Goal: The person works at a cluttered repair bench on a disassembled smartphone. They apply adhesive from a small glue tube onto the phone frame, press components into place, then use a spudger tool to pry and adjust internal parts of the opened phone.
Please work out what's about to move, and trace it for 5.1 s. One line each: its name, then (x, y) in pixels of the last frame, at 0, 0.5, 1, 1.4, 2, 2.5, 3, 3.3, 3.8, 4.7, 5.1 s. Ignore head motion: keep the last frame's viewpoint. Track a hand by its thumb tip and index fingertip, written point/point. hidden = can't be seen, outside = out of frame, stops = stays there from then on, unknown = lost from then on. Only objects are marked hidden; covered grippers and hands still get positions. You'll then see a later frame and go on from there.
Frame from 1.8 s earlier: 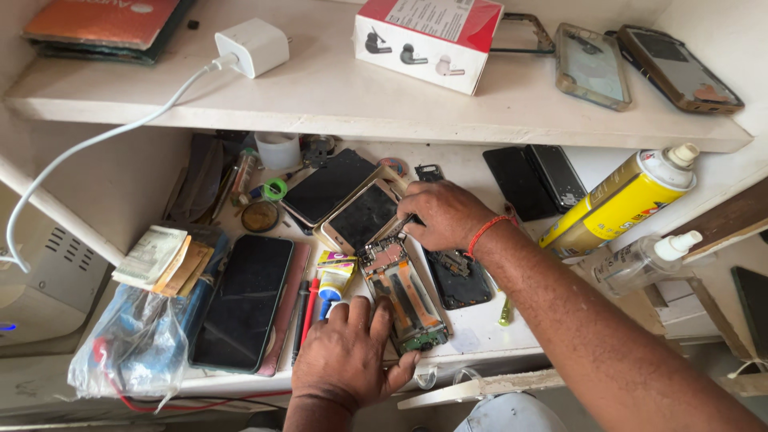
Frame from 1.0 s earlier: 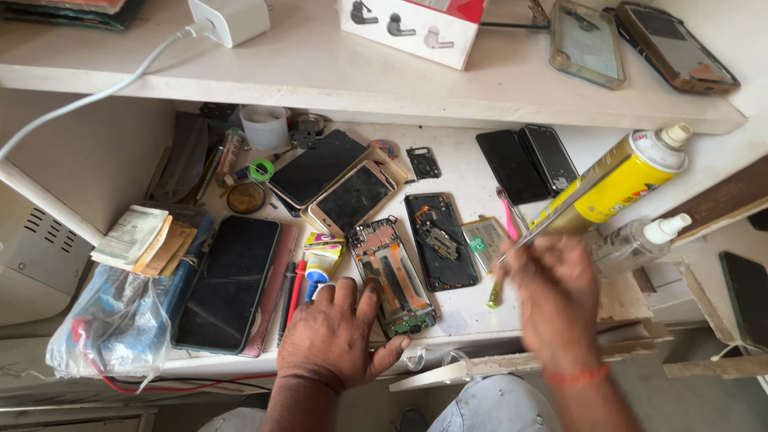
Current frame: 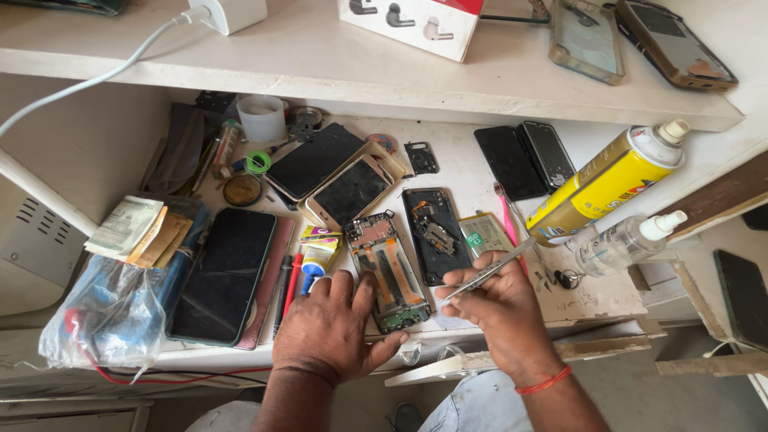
metal tweezers: (486, 272) (469, 274) (435, 256) (410, 260) (406, 262) (411, 267) (389, 248) (388, 248) (447, 248) (440, 304) (478, 285)
left hand: (402, 340)/(367, 273) (403, 340)/(367, 275) (401, 341)/(368, 276) (403, 340)/(370, 283) (404, 340)/(371, 287) (405, 338)/(372, 285) (406, 338)/(372, 288) (408, 337)/(374, 286) (401, 326)/(371, 290) (391, 317)/(373, 277) (397, 322)/(372, 272)
right hand: (462, 296)/(477, 269) (454, 283)/(450, 272) (423, 284)/(423, 274) (405, 283)/(402, 270) (406, 284)/(401, 273) (411, 289)/(410, 279) (400, 283)/(405, 277) (404, 282)/(409, 277) (441, 268)/(439, 263) (430, 321)/(426, 298) (467, 267)/(448, 279)

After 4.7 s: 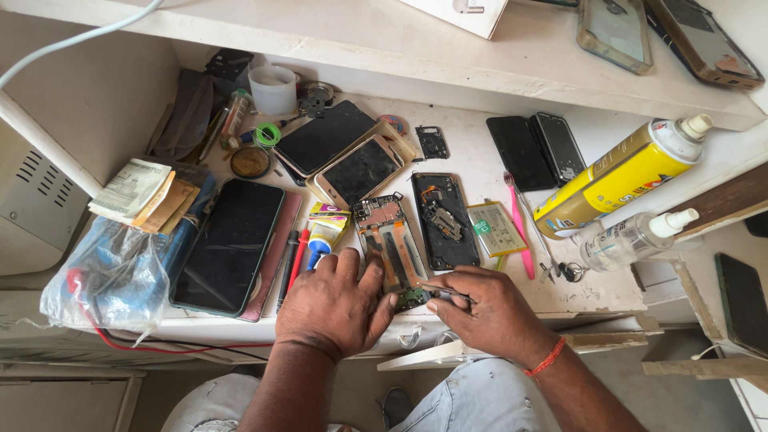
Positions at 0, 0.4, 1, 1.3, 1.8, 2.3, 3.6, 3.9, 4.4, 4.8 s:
metal tweezers: (442, 290) (481, 273) (461, 272) (449, 274) (448, 271) (442, 268) (444, 259) stops
left hand: (392, 300)/(376, 259) (398, 305)/(375, 254) (395, 317)/(389, 275) (400, 311)/(395, 287) (386, 288)/(390, 277) (386, 292)/(393, 283) (390, 308)/(396, 294) (393, 302)/(394, 294) (395, 302)/(391, 299) (398, 298)/(391, 297)
right hand: (431, 306)/(428, 283) (472, 255)/(452, 266) (439, 286)/(439, 271) (429, 293)/(430, 277) (429, 292)/(431, 279) (428, 286)/(432, 280) (434, 281)/(433, 283) stops

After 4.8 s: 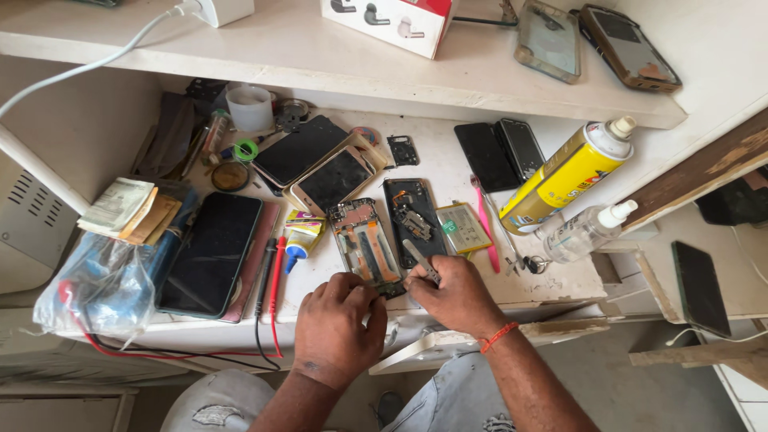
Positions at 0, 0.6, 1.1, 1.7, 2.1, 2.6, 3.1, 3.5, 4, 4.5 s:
left hand: (379, 301)/(372, 301) (382, 304)/(376, 300) (382, 301)/(374, 298) (381, 299)/(374, 297) (381, 299)/(374, 295) (383, 297)/(379, 293) (382, 303)/(385, 291) (363, 310)/(368, 267) (361, 309)/(369, 265) (372, 305)/(372, 271)

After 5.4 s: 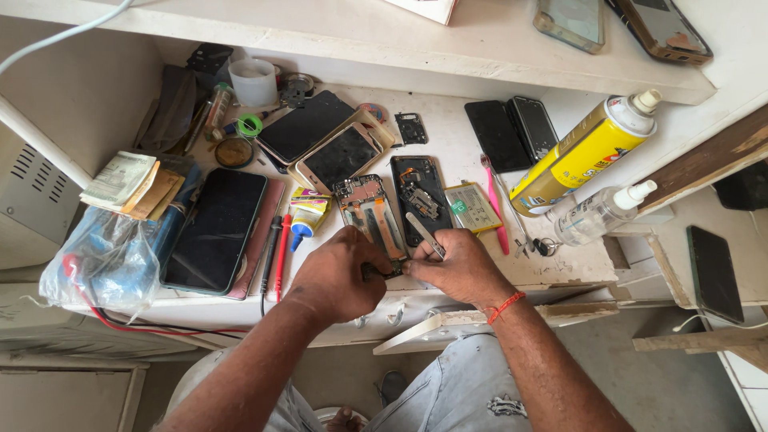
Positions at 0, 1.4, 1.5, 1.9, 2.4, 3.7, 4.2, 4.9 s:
metal tweezers: (426, 235) (433, 234) (432, 235) (430, 235) (439, 243) (427, 246) stops
small green circuit board: (384, 270) (400, 261) (400, 261) (399, 261) (389, 259) (382, 256) stops
left hand: (376, 280)/(385, 271) (385, 275)/(387, 271) (383, 275)/(385, 271) (382, 261)/(380, 261) (378, 245)/(372, 243) (386, 270)/(371, 255) (372, 263)/(371, 255) (381, 271)/(371, 258)
right hand: (411, 268)/(415, 266) (418, 262)/(415, 259) (418, 267)/(414, 260) (417, 268)/(414, 262) (414, 262)/(412, 233) (404, 253)/(405, 246) (401, 260)/(409, 249) (399, 264)/(402, 257)

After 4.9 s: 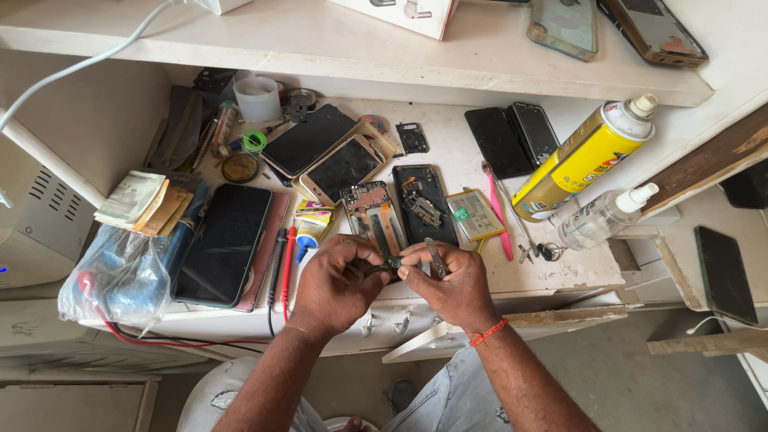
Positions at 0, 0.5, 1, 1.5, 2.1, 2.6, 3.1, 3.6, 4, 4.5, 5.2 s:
metal tweezers: (436, 258) (445, 252) (446, 246) (440, 249) (444, 248) (443, 249) (443, 248) (450, 244) (448, 238) (446, 241) (442, 234)
small green circuit board: (390, 263) (390, 243) (392, 252) (389, 245) (389, 244) (388, 246) (389, 246) (394, 246) (389, 246) (384, 245) (391, 251)
left hand: (387, 279)/(377, 267) (362, 252)/(367, 258) (391, 261)/(389, 265) (385, 255)/(388, 264) (385, 259)/(386, 263) (381, 257)/(386, 264) (384, 257)/(388, 262) (390, 260)/(392, 264) (398, 267)/(393, 267) (392, 252)/(391, 269) (390, 270)/(395, 265)
right hand: (405, 271)/(407, 265) (408, 264)/(412, 258) (408, 266)/(415, 257) (405, 264)/(407, 257) (407, 261)/(409, 256) (406, 264)/(408, 258) (406, 263)/(408, 257) (411, 262)/(412, 258) (411, 257)/(406, 253) (408, 262)/(404, 256) (412, 255)/(404, 247)

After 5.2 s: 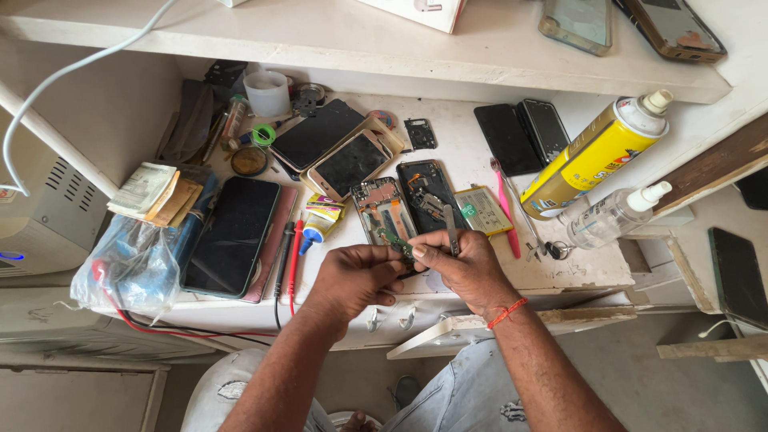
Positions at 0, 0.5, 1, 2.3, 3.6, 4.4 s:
metal tweezers: (451, 230) (452, 227) (454, 225) (448, 228) (444, 255) (445, 249)
small green circuit board: (400, 247) (398, 243) (401, 247) (397, 251) (396, 262) (405, 262)
left hand: (398, 266)/(403, 261) (408, 257)/(402, 264) (405, 266)/(392, 258) (378, 243)/(377, 239) (390, 274)/(379, 257) (398, 277)/(389, 262)
right hand: (420, 251)/(413, 244) (423, 252)/(415, 248) (424, 248)/(416, 244) (419, 255)/(413, 247) (432, 257)/(432, 255) (432, 251)/(438, 256)

